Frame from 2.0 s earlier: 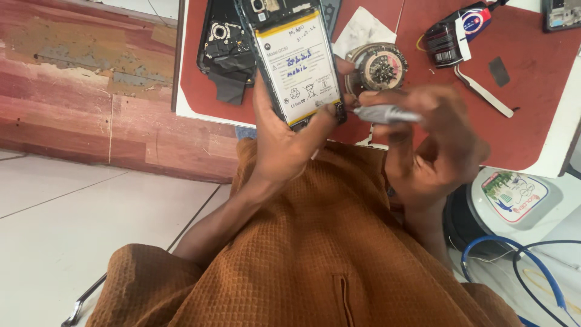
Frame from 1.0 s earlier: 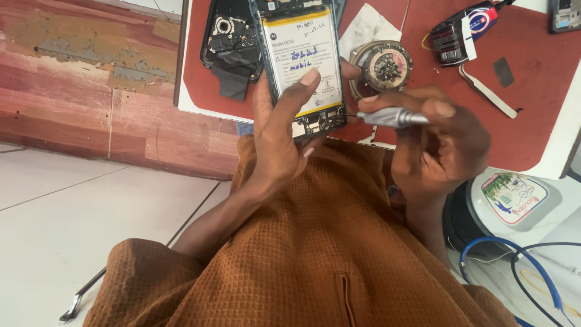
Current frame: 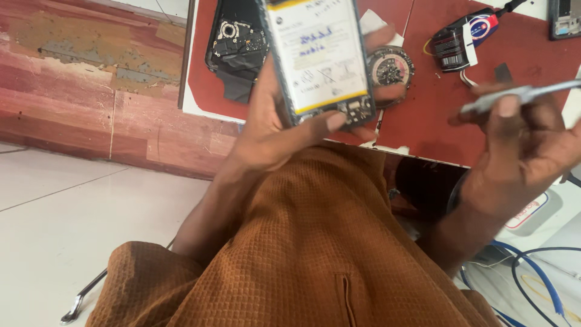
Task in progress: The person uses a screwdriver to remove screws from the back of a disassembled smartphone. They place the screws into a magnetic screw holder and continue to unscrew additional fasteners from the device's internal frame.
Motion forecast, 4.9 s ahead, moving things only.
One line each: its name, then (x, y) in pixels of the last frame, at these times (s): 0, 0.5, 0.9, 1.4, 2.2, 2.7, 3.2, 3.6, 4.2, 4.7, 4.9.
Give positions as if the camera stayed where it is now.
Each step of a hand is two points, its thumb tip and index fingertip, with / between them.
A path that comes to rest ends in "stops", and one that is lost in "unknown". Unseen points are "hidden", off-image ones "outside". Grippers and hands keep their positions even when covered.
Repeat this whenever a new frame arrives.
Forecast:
opened smartphone with white battery: (318, 47) (268, 16) (201, 10) (198, 11) (209, 19) (235, 20) (260, 28) (213, 25) (291, 42) (300, 46) (299, 47)
silver precision screwdriver: (517, 96) (443, 97) (444, 100) (429, 108) stops
small black phone board cover: hidden hidden (325, 24) (318, 19) (327, 20) (334, 20) (350, 38) (405, 3) (316, 95) (319, 99) (318, 101)
left hand: (340, 113)/(327, 12) (299, 72)/outside (239, 43)/outside (241, 50)/outside (234, 59)/outside (264, 58)/outside (269, 44)/(270, 1) (207, 26)/outside (256, 39)/(292, 4) (286, 68)/(290, 7) (294, 82)/(292, 7)
right hand: (482, 109)/(548, 85) (429, 90)/(444, 60) (430, 84)/(443, 61) (312, 30)/(325, 13) (308, 7)/(324, 8) (345, 4)/outside (363, 36)/(368, 4) (412, 20)/(428, 14) (341, 93)/(345, 73) stops

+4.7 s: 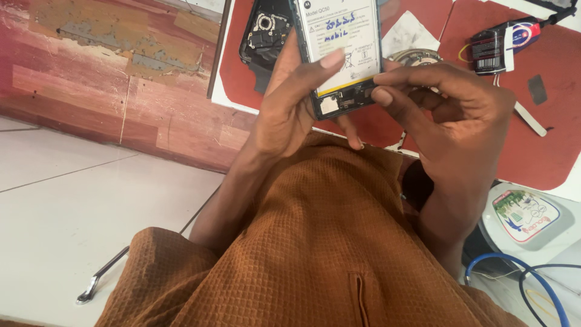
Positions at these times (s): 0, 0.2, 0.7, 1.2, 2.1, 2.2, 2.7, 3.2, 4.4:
opened smartphone with white battery: (340, 40) (339, 41) (345, 42) (347, 42) (361, 45) (363, 46) (369, 54) (376, 56) (391, 52)
small black phone board cover: (355, 95) (354, 97) (362, 98) (361, 101) (371, 107) (372, 107) (375, 111) (375, 115) (384, 117)
left hand: (326, 61)/outside (332, 76)/outside (330, 99)/(331, 2) (341, 101)/(338, 12) (351, 109)/(324, 4) (353, 108)/outside (352, 119)/(309, 9) (360, 127)/(315, 22) (359, 125)/(329, 2)
right hand: (380, 91)/(391, 71) (380, 89)/(388, 69) (392, 84)/(392, 71) (385, 95)/(395, 78) (394, 94)/(411, 53) (395, 101)/(421, 47) (403, 95)/(403, 71) (395, 106)/(403, 79) (409, 109)/(429, 81)

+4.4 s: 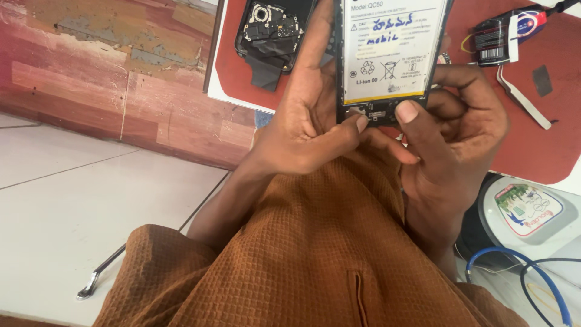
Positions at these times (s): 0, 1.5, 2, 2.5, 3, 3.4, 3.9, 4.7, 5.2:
opened smartphone with white battery: (390, 45) (370, 42) (343, 25) outside outside (256, 1) (272, 4) (341, 23) (340, 25)
silver precision screwdriver: (473, 72) (473, 72) (473, 72) (469, 96) (461, 1) (422, 0) (460, 2) (454, 69) (452, 72)
small black phone board cover: (383, 113) (380, 100) (350, 87) (283, 23) (283, 17) (297, 32) (310, 39) (367, 76) (368, 77)
left hand: (358, 121)/outside (375, 94)/outside (362, 74)/outside (279, 19)/outside (279, 13)/outside (297, 17)/outside (304, 33)/outside (350, 85)/outside (353, 87)/outside
right hand: (409, 104)/(430, 75) (405, 103)/(408, 71) (408, 103)/(420, 69) (456, 108)/(480, 94) (433, 28)/outside (414, 12)/outside (458, 11)/outside (428, 78)/(524, 18) (420, 82)/(532, 27)

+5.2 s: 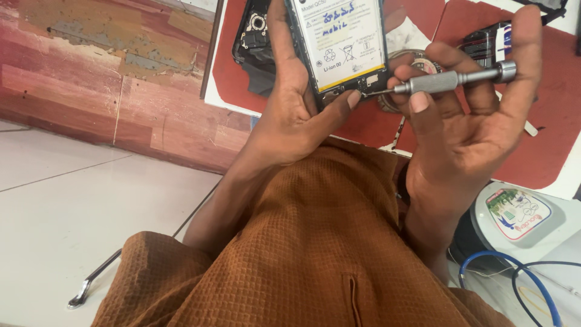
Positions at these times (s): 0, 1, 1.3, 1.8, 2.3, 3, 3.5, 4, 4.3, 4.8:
opened smartphone with white battery: (338, 35) (338, 32) (340, 34) (339, 35) (337, 34) (295, 14) (324, 19) (339, 16) (336, 17) (344, 22)
silver precision screwdriver: (447, 81) (442, 87) (447, 82) (451, 82) (444, 95) (371, 82) (408, 102) (391, 91) (390, 92) (385, 103)
small black phone board cover: (365, 84) (364, 82) (367, 85) (366, 85) (365, 84) (329, 65) (353, 77) (364, 71) (357, 71) (358, 81)
left hand: (350, 94)/outside (349, 92)/outside (351, 92)/outside (349, 93)/outside (347, 96)/(278, 0) (314, 76)/outside (337, 90)/outside (354, 81)/outside (349, 77)/outside (346, 88)/outside
right hand: (416, 91)/(522, 39) (402, 102)/(522, 55) (408, 94)/(530, 45) (412, 92)/(531, 50) (399, 100)/(527, 66) (359, 90)/(399, 52) (397, 105)/(455, 77) (398, 101)/(408, 93) (398, 92)/(412, 77) (400, 103)/(411, 87)

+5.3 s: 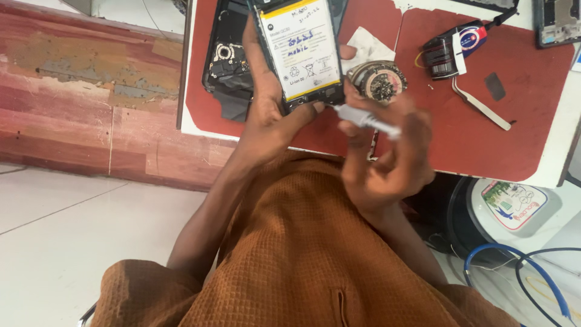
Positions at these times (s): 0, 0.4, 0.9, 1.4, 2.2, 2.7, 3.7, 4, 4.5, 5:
opened smartphone with white battery: (301, 42) (296, 40) (299, 45) (299, 46) (302, 45) (302, 46) (300, 46) (308, 49) (312, 60) (310, 61)
silver precision screwdriver: (365, 119) (509, 80) (457, 49) (432, 42) (472, 121) (511, 112) (489, 110) (487, 109) (367, 101) (362, 100)
small black phone board cover: (324, 94) (322, 91) (320, 96) (320, 96) (325, 94) (322, 92) (321, 89) (328, 99) (318, 113) (315, 113)
left hand: (312, 104)/(258, 13) (326, 89)/(259, 3) (329, 90)/(261, 8) (327, 89)/(262, 8) (331, 84)/(268, 7) (327, 85)/(264, 14) (327, 82)/(254, 12) (321, 71)/(269, 8) (291, 59)/(286, 21) (289, 62)/(283, 23)
right hand: (352, 116)/(410, 98) (506, 90)/outside (387, 65)/(403, 58) (382, 59)/(390, 53) (422, 120)/(432, 110) (490, 111)/(557, 98) (464, 116)/(549, 92) (478, 121)/(541, 95) (356, 111)/(419, 59) (350, 106)/(411, 57)

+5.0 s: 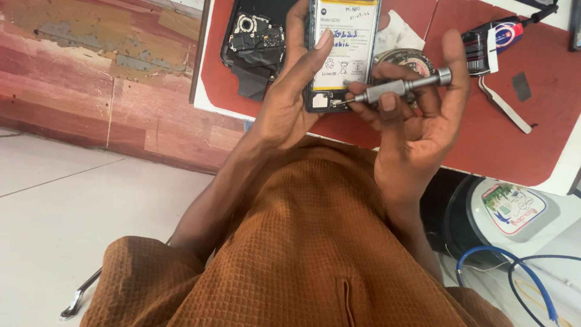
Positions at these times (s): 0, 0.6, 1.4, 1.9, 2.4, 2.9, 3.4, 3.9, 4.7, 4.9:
silver precision screwdriver: (396, 89) (405, 93) (409, 90) (402, 104) (371, 117) (373, 121) (377, 119) (383, 108) (382, 101) (373, 106)
left hand: (322, 41)/outside (329, 103)/outside (329, 94)/outside (325, 99)/(307, 4) (330, 98)/outside (332, 98)/outside (327, 103)/outside (309, 38)/outside (314, 40)/outside (315, 39)/outside
right hand: (385, 94)/(453, 46) (393, 98)/(469, 56) (401, 97)/(477, 48) (386, 109)/(468, 73) (382, 112)/(396, 114) (372, 120)/(403, 112) (361, 121)/(406, 101) (380, 110)/(413, 91) (381, 103)/(410, 79) (380, 104)/(400, 84)

